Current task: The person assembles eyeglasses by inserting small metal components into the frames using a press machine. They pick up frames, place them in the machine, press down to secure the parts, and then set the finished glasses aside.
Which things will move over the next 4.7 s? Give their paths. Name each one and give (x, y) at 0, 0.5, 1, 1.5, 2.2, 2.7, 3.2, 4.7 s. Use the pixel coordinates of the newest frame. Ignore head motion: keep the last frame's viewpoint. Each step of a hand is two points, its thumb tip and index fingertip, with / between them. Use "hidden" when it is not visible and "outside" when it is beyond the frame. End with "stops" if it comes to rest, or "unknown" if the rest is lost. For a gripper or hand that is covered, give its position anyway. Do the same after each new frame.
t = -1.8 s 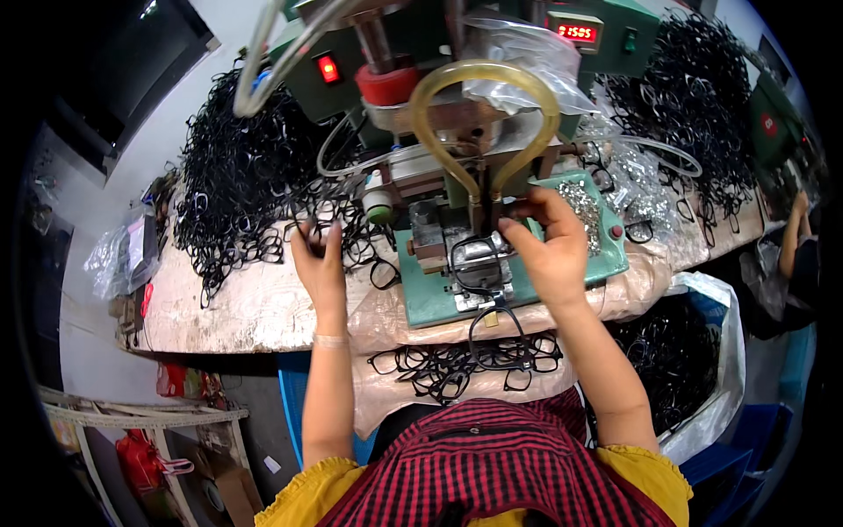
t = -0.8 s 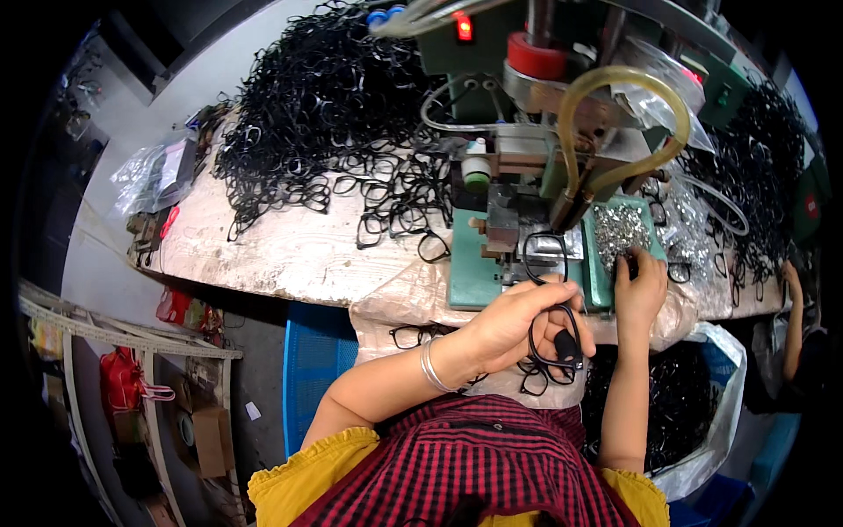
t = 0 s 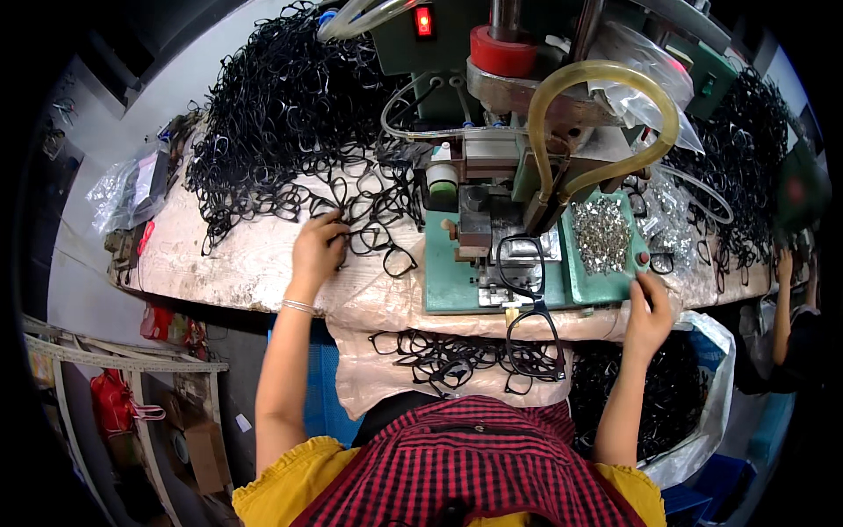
black eyeglass frame: (345, 229) (381, 238) (462, 297) (537, 304) (532, 304) (532, 304) (532, 304) hidden
black eyeglass frame: hidden hidden hidden hidden hidden (323, 188) (341, 199) (518, 306)
left hand: (340, 237)/(343, 228) (375, 218)/(377, 220) (427, 326)/(426, 301) (521, 320)/(535, 310) (289, 187)/(291, 187) (326, 184)/(328, 175) (354, 214)/(362, 201) (304, 249)/(309, 238)
right hand: (636, 284)/(639, 274) (546, 224)/(563, 196) (543, 234)/(563, 192) (609, 267)/(622, 253) (607, 233)/(608, 225) (620, 279)/(622, 269) (539, 230)/(564, 194) (620, 251)/(623, 243)

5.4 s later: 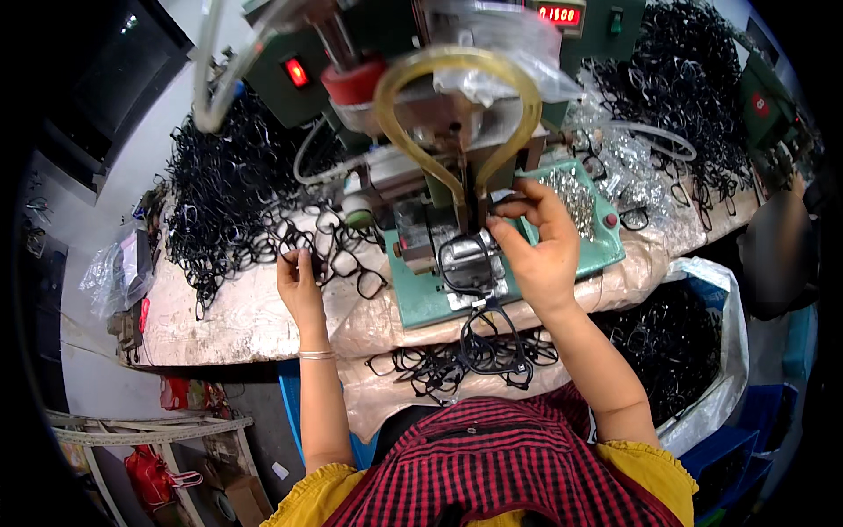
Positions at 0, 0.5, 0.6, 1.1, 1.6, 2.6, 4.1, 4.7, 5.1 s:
black eyeglass frame: (300, 246) (425, 315) (486, 290) (494, 293) (486, 300) (486, 300) hidden hidden hidden
black eyeglass frame: hidden hidden hidden hidden hidden (295, 246) (479, 299) stops
black eyeglass frame: hidden hidden hidden hidden hidden hidden (254, 252) (259, 241) (284, 249)
left hand: (303, 244)/(307, 251) (423, 333)/(426, 326) (474, 323)/(478, 313) (470, 334)/(476, 321) (262, 208)/(256, 213) (280, 266)/(284, 250) (254, 241)/(253, 246) (267, 238)/(267, 243) (263, 274)/(267, 251)
right hand: (495, 216)/(511, 179) (504, 230)/(510, 181) (549, 216)/(551, 179) (562, 213)/(568, 204) (559, 199)/(558, 189) (486, 220)/(503, 175) (580, 208)/(581, 202) (522, 220)/(524, 202) (486, 220)/(502, 174)

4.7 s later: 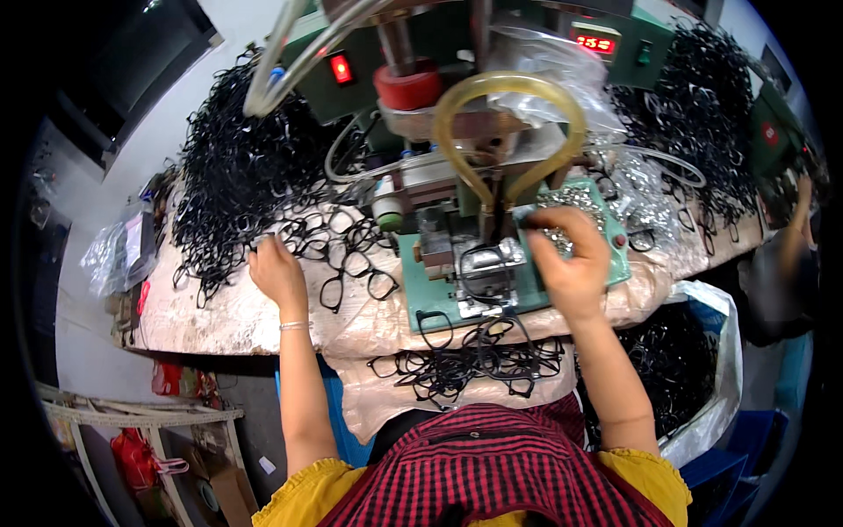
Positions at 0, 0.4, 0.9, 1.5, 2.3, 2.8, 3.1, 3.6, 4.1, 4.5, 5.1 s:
black eyeglass frame: (270, 240) (311, 252) (498, 307) (492, 313) (492, 313) (492, 313) hidden hidden hidden hidden hidden
black eyeglass frame: (342, 278) (342, 278) (342, 278) (342, 278) (341, 300) (326, 292) (264, 284) (317, 219) (334, 204) (337, 192) (463, 317)
left hand: (279, 238)/(277, 243) (285, 274)/(291, 252) (498, 327)/(503, 317) (391, 246)/(340, 209) (333, 302)/(342, 286) (317, 295)/(326, 274) (268, 278)/(268, 269) (338, 228)/(329, 214) (369, 221)/(359, 199) (369, 219)/(359, 194) (467, 313)/(472, 303)
right hand: (535, 239)/(538, 222) (503, 237)/(520, 195) (595, 249)/(606, 227) (571, 223)/(574, 218) (591, 244)/(589, 235) (515, 227)/(521, 205) (556, 240)/(555, 226) (493, 236)/(512, 188) (496, 235)/(521, 183) (495, 238)/(516, 184) (530, 245)/(526, 191)

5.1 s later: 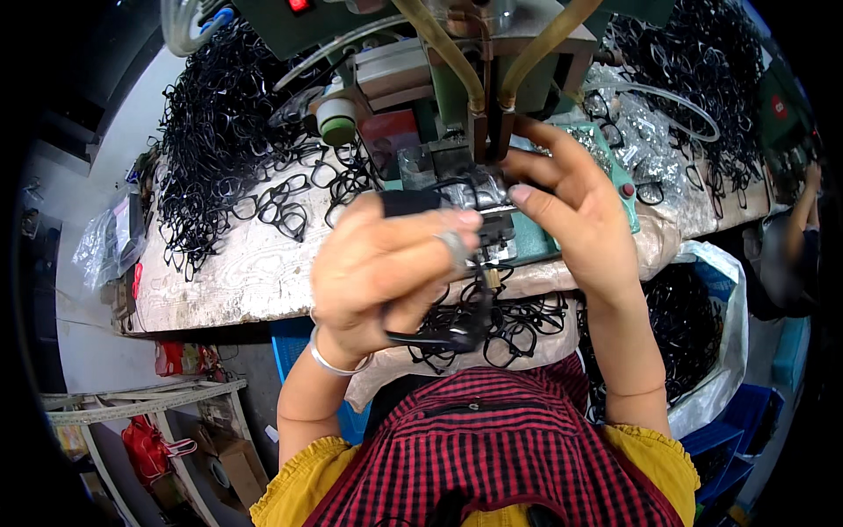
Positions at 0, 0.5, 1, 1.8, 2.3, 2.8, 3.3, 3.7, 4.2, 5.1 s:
black eyeglass frame: (454, 270) (513, 259) (522, 256) (522, 256) hidden hidden hidden hidden hidden hidden
black eyeglass frame: hidden hidden hidden hidden (268, 223) (273, 209) (519, 257) (526, 246) (526, 246) hidden
black eyeglass frame: (355, 227) (355, 227) (355, 227) (355, 227) (355, 227) (355, 227) (355, 227) (355, 227) (354, 225) (264, 203)
left hand: (458, 265)/(462, 253) (497, 280)/(511, 264) (378, 140)/(332, 124) (327, 169)/(325, 157) (257, 202)/(255, 197) (281, 214)/(302, 213) (482, 285)/(499, 272) (395, 181)/(358, 153) (335, 221)/(340, 202) (302, 216)/(300, 183)
right hand: (531, 185)/(525, 124) (577, 139)/(583, 120) (579, 164)/(582, 161) (587, 201)/(590, 191) (492, 175)/(512, 142) (605, 224)/(615, 207) (591, 171)/(593, 164) (593, 183)/(593, 172) (562, 168)/(562, 156) (496, 176)/(517, 121)

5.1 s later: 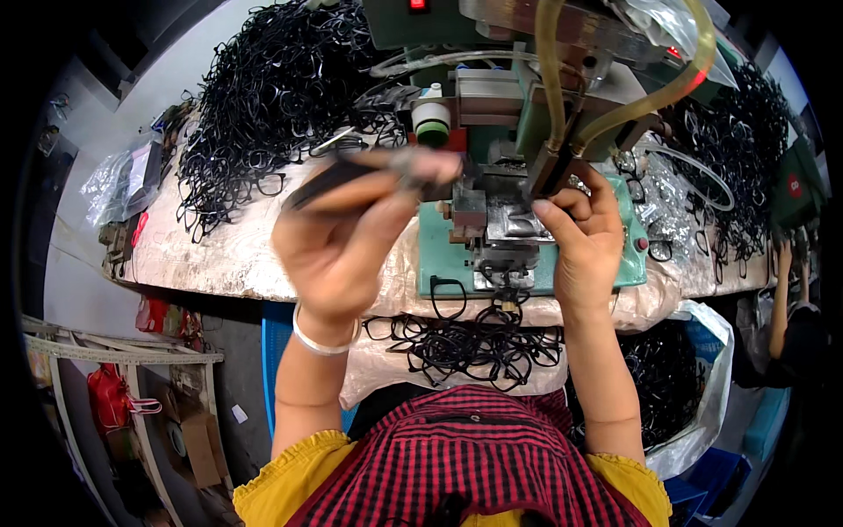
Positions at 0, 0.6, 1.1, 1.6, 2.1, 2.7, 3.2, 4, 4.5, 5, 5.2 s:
black eyeglass frame: (369, 178) (536, 281) (529, 285) (529, 285) (529, 285) (529, 285) hidden hidden hidden hidden hidden
black eyeglass frame: hidden (318, 197) (318, 197) (318, 197) (310, 186) (315, 194) (533, 278) (525, 282) stops
black eyeglass frame: hidden (316, 207) (316, 207) (316, 207) (316, 207) (316, 207) (316, 207) (316, 207) (314, 208) (364, 208) (336, 183)
left hand: (386, 202)/(393, 170) (520, 302)/(534, 293) (464, 254)/(472, 231) (457, 94)/(453, 100) (307, 172)/(297, 173) (297, 183)/(308, 185) (517, 302)/(530, 295) (390, 134)/(343, 111) (314, 211)/(312, 204) (361, 208)/(364, 202) (332, 196)/(337, 173)
right hand: (540, 209)/(567, 164) (603, 225)/(609, 217) (625, 221)/(626, 216) (617, 222)/(619, 212) (617, 268)/(620, 259) (535, 208)/(556, 170) (601, 226)/(610, 212) (599, 217)/(599, 206) (625, 268)/(626, 261) (548, 207)/(566, 181) (540, 207)/(561, 167)

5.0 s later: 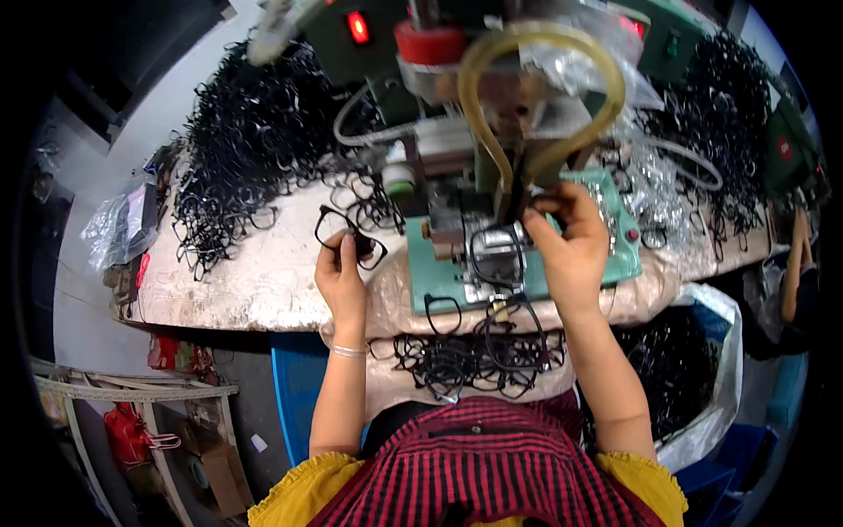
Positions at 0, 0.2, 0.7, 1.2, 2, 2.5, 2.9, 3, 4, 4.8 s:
black eyeglass frame: (350, 237) (311, 221) (520, 287) (509, 298) (509, 298) (509, 298) hidden hidden hidden hidden
black eyeglass frame: hidden hidden hidden hidden (318, 207) (328, 249) (400, 330) (504, 309) (508, 296) (508, 296)
left hand: (348, 237)/(351, 230) (310, 232)/(312, 210) (506, 315)/(518, 305) (399, 319)/(397, 302) (319, 216)/(317, 205) (310, 235)/(339, 241) (399, 283)/(432, 303) (512, 284)/(524, 310) (360, 259)/(374, 246) (370, 236)/(385, 227)
right hand: (526, 215)/(541, 186) (515, 216)/(533, 173) (610, 223)/(612, 212) (573, 219)/(577, 210) (625, 283)/(629, 271) (524, 219)/(541, 185) (518, 228)/(540, 178) (543, 226)/(545, 189) (593, 193)/(594, 184) (526, 213)/(545, 176)

